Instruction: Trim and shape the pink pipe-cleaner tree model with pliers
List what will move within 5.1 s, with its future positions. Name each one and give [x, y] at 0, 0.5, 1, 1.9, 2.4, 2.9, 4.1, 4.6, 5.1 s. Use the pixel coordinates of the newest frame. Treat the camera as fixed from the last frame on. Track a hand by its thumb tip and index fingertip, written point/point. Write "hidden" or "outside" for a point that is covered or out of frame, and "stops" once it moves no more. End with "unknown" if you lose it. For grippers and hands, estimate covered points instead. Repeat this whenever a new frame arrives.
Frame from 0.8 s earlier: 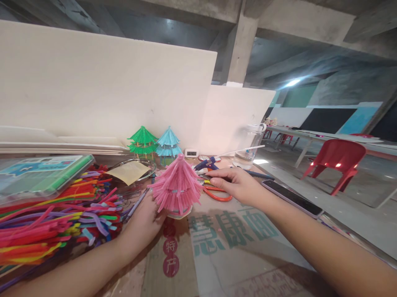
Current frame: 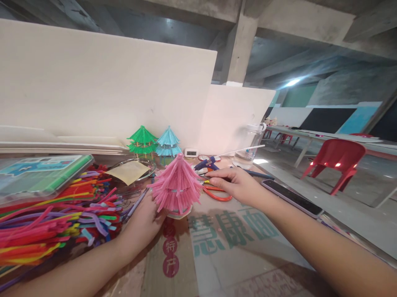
right hand: [208, 180]/[200, 178] [207, 180]/[199, 179] [207, 180]/[199, 179] [205, 182]/[204, 190] [206, 182]/[203, 189] stops

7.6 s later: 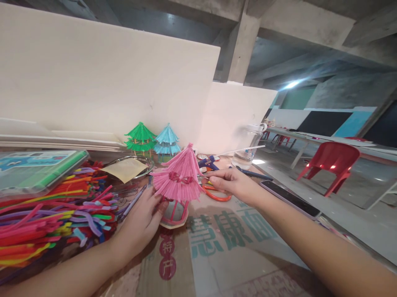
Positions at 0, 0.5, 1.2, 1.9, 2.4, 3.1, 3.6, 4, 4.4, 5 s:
left hand: [164, 201]/[164, 211] [165, 200]/[166, 209] [164, 201]/[166, 209] [164, 201]/[168, 207] [164, 201]/[168, 205] [164, 199]/[165, 209] [164, 200]/[167, 207] stops

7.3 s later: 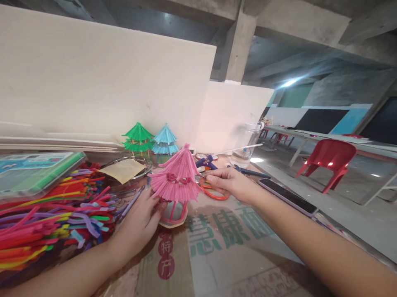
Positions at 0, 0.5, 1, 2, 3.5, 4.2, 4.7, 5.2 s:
pink pipe-cleaner tree model: [177, 183] [177, 183] [177, 184] [175, 182] [170, 179] [167, 180] [170, 182] [165, 179]
small metal cutting pliers: [202, 175] [202, 175] [202, 182] [201, 173] [210, 171] [198, 188] [199, 197] [193, 273]
right hand: [203, 177]/[201, 187] [203, 177]/[201, 187] [202, 184]/[204, 192] [203, 178]/[198, 179] [201, 175]/[199, 177] [186, 192]/[181, 194] [184, 203]/[182, 209] [181, 261]/[185, 254]

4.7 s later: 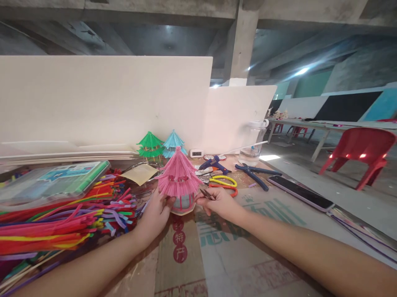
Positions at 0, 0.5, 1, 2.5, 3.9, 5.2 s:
small metal cutting pliers: [207, 194] [204, 259] [224, 178] [219, 179] [233, 166] [219, 215]
left hand: [174, 195]/[178, 197] [170, 195]/[175, 196] [177, 198]/[175, 186] [173, 203]/[178, 197] [174, 196]/[174, 185] [177, 204]/[184, 205]
right hand: [193, 200]/[192, 205] [193, 247]/[196, 243] [213, 174]/[213, 184] [206, 179]/[215, 191] [218, 162]/[228, 175] [208, 205]/[189, 190]

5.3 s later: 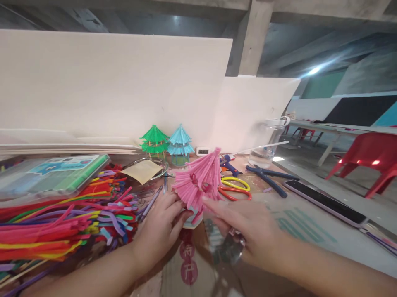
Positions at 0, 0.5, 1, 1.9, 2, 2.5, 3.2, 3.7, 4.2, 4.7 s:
pink pipe-cleaner tree model: [198, 187] [196, 185] [194, 185] [202, 187] [203, 187] [192, 182] [191, 181] [194, 183] [191, 180] [195, 183]
small metal cutting pliers: [231, 245] [229, 234] [233, 219] [229, 222] [229, 225] [230, 241] [237, 202] [240, 189] [279, 155] [228, 213]
left hand: [185, 209]/[192, 211] [183, 206]/[188, 214] [182, 201]/[180, 213] [186, 208]/[193, 211] [186, 209]/[193, 211] [179, 198]/[178, 208] [177, 196]/[177, 204] [178, 199]/[178, 206] [178, 195]/[179, 203] [182, 199]/[183, 206]
right hand: [223, 222]/[199, 200] [216, 217]/[199, 203] [218, 208]/[204, 196] [227, 207]/[211, 208] [227, 207]/[212, 209] [223, 226]/[217, 235] [216, 195]/[215, 198] [217, 189]/[215, 192] [255, 150]/[254, 162] [232, 201]/[208, 190]

